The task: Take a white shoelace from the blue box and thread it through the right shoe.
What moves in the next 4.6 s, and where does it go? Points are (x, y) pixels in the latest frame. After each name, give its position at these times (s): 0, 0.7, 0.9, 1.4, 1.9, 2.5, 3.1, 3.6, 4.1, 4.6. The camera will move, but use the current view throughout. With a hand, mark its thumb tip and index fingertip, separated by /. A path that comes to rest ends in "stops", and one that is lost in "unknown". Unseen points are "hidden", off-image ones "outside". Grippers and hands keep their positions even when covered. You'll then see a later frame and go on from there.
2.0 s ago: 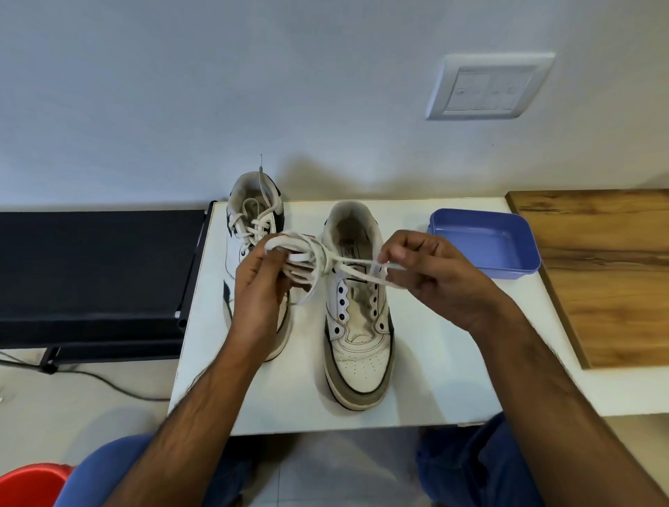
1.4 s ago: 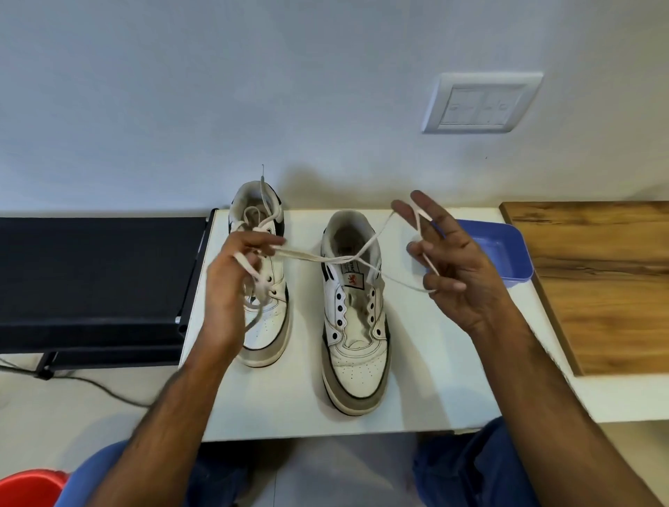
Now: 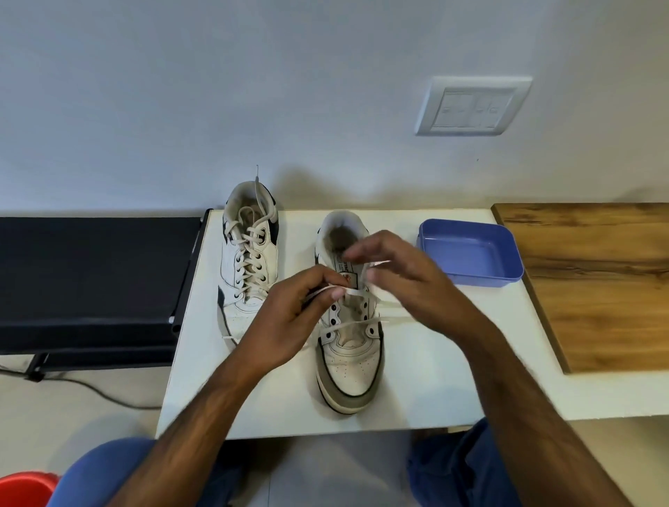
white shoelace: (350, 295) (355, 320) (354, 325) (372, 324) (379, 336) (338, 340) (324, 341) (333, 343) (332, 341) (305, 321)
white sneaker with grey toe: (348, 317) (348, 317) (348, 317) (348, 317) (351, 315) (345, 313) (337, 308) (347, 311) stops
left hand: (337, 287)/(343, 288) (315, 291)/(329, 287) (334, 296)/(326, 291) (324, 355)/(321, 348) (324, 337)/(347, 319) (318, 336)/(322, 328) (308, 337)/(312, 327) (328, 350)/(320, 318) (325, 333)/(318, 335) (235, 252)/(234, 260)
right hand: (370, 274)/(352, 266) (380, 281)/(375, 284) (342, 307)/(335, 300) (371, 280)/(357, 283) (368, 321)/(360, 315) (337, 330)/(339, 326) (329, 328)/(323, 329) (340, 338)/(331, 331) (341, 336)/(334, 319) (319, 331)/(333, 314)

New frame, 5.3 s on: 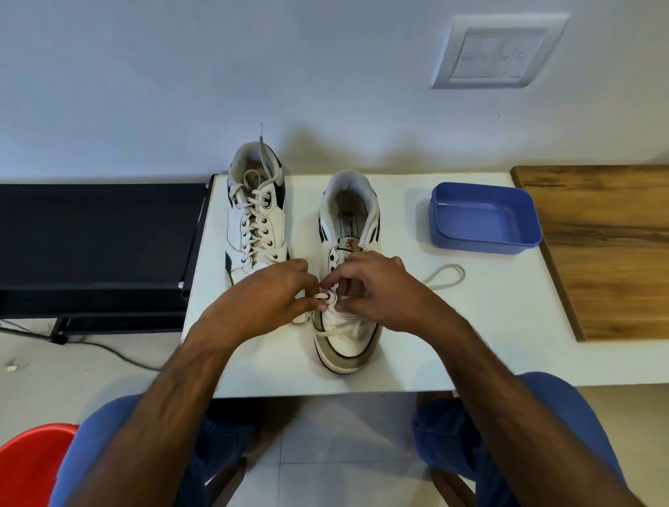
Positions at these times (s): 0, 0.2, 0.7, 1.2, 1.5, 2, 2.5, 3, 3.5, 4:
white shoelace: (324, 301) (309, 299) (302, 292) (296, 281) (295, 279) (294, 284) (289, 288) (311, 292) (320, 280) (349, 300)
left hand: (328, 302)/(317, 302) (305, 258)/(301, 269) (308, 241)/(287, 253) (237, 213)/(234, 236) (214, 210)/(218, 218) (252, 225)/(254, 215) (280, 306)/(269, 286) (298, 283)/(287, 276) (305, 263)/(326, 239) (342, 278)/(351, 274)
right hand: (334, 303)/(322, 285) (334, 304)/(322, 285) (333, 305)/(321, 287) (334, 303)/(321, 284) (334, 302)/(322, 284) (307, 339)/(304, 320) (311, 329)/(307, 318) (336, 275)/(330, 270) (341, 257)/(335, 252) (359, 276)/(370, 273)

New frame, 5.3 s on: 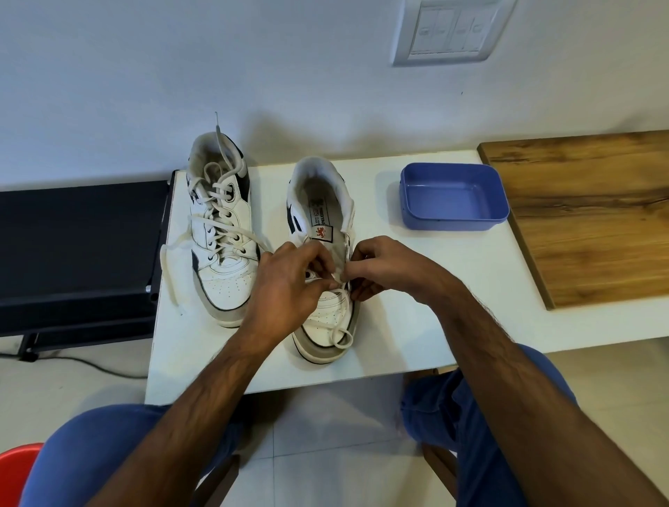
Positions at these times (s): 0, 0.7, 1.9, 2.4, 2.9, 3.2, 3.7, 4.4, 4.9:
white shoelace: (340, 303) (339, 302) (339, 299) (339, 300) (340, 299) (338, 302) (336, 294) (341, 287) (335, 290)
left hand: (338, 287)/(336, 272) (334, 287)/(326, 275) (334, 288)/(320, 265) (334, 287)/(329, 263) (333, 288)/(321, 263) (334, 289)/(322, 265) (350, 308)/(347, 264) (316, 252)/(333, 239) (340, 269)/(326, 251)
right hand: (342, 279)/(349, 279) (349, 295)/(355, 282) (359, 286)/(361, 284) (359, 285)/(359, 283) (362, 289)/(357, 286) (346, 293)/(355, 288) (353, 286)/(357, 284) (390, 222)/(388, 221) (345, 292)/(349, 292)

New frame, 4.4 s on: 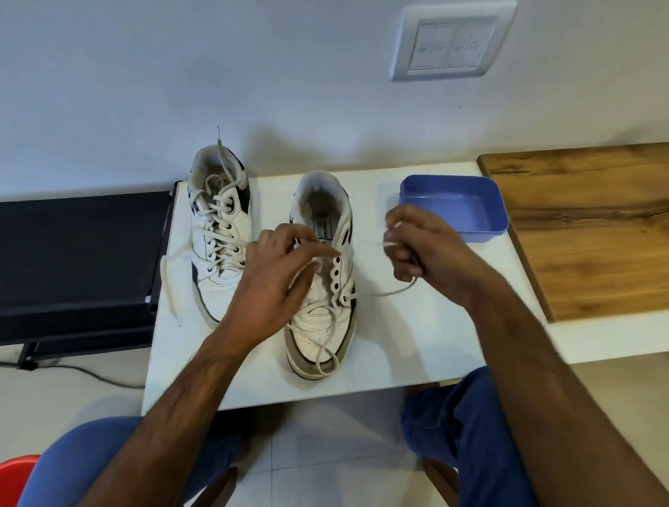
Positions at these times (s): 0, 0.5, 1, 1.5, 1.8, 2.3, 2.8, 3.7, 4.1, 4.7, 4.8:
white shoelace: (340, 300) (334, 302) (346, 296) (377, 260) (359, 286) (362, 284) (356, 283) (388, 263) (364, 263) (290, 298) (295, 312)
white sneaker with grey toe: (322, 277) (325, 277) (324, 275) (323, 277) (326, 274) (324, 274) (324, 274) (328, 270) (326, 270) (356, 460) (356, 460)
left hand: (316, 265)/(333, 251) (340, 281)/(326, 263) (339, 284)/(326, 267) (338, 288)/(326, 269) (338, 284)/(326, 267) (338, 285)/(325, 270) (332, 304)/(325, 291) (348, 303)/(345, 290) (346, 305)/(336, 269) (218, 272)/(221, 271) (188, 243)/(189, 246)
right hand: (390, 235)/(387, 234) (345, 305)/(349, 304) (357, 277)/(383, 270) (426, 215)/(421, 231) (349, 290)/(373, 283) (376, 272)/(387, 288) (359, 264)/(364, 282) (445, 202)/(475, 221) (355, 240)/(373, 254) (341, 260)/(343, 275) (349, 244)/(353, 262)

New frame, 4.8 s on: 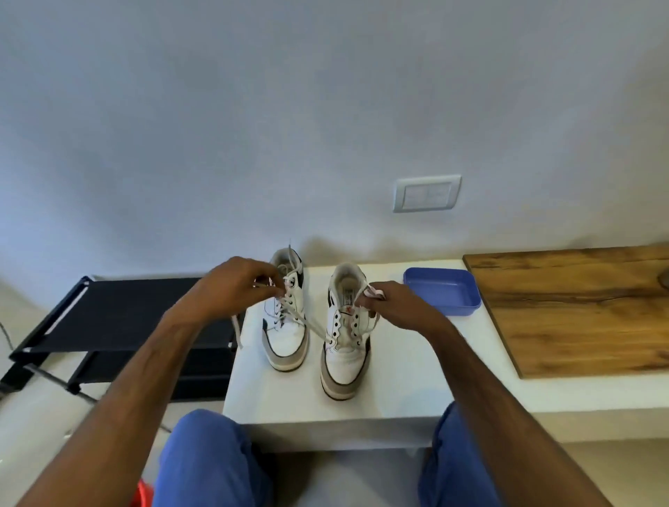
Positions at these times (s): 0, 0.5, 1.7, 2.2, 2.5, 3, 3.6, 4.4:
white shoelace: (329, 335) (349, 283) (378, 185) (372, 355) (370, 344) (349, 345) stops
left hand: (283, 292)/(284, 293) (330, 116)/(344, 129) outside (320, 261)/(315, 255) (337, 324)/(321, 323) (332, 337)/(321, 350) (314, 321)/(313, 332) (323, 337)/(320, 342)
right hand: (361, 300)/(363, 311) (355, 190)/(356, 197) outside (390, 211)/(391, 223) (367, 331)/(365, 308) (346, 362)/(367, 330) stops

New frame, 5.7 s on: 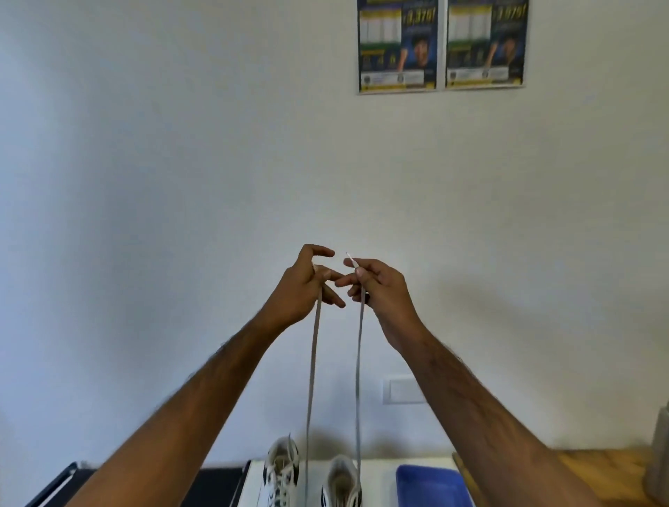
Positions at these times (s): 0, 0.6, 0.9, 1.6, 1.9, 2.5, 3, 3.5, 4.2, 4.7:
white shoelace: (337, 382) (332, 354) (337, 353) (367, 446) outside outside outside outside stops
left hand: (325, 265)/(330, 252) (328, 225)/(340, 234) (336, 220)/(347, 223) (315, 317)/(316, 316) (306, 440)/(310, 440) outside outside outside outside outside
right hand: (361, 269)/(348, 264) (344, 240)/(343, 235) (343, 237)/(349, 227) (362, 327)/(360, 324) (401, 439)/(390, 438) outside outside outside outside outside

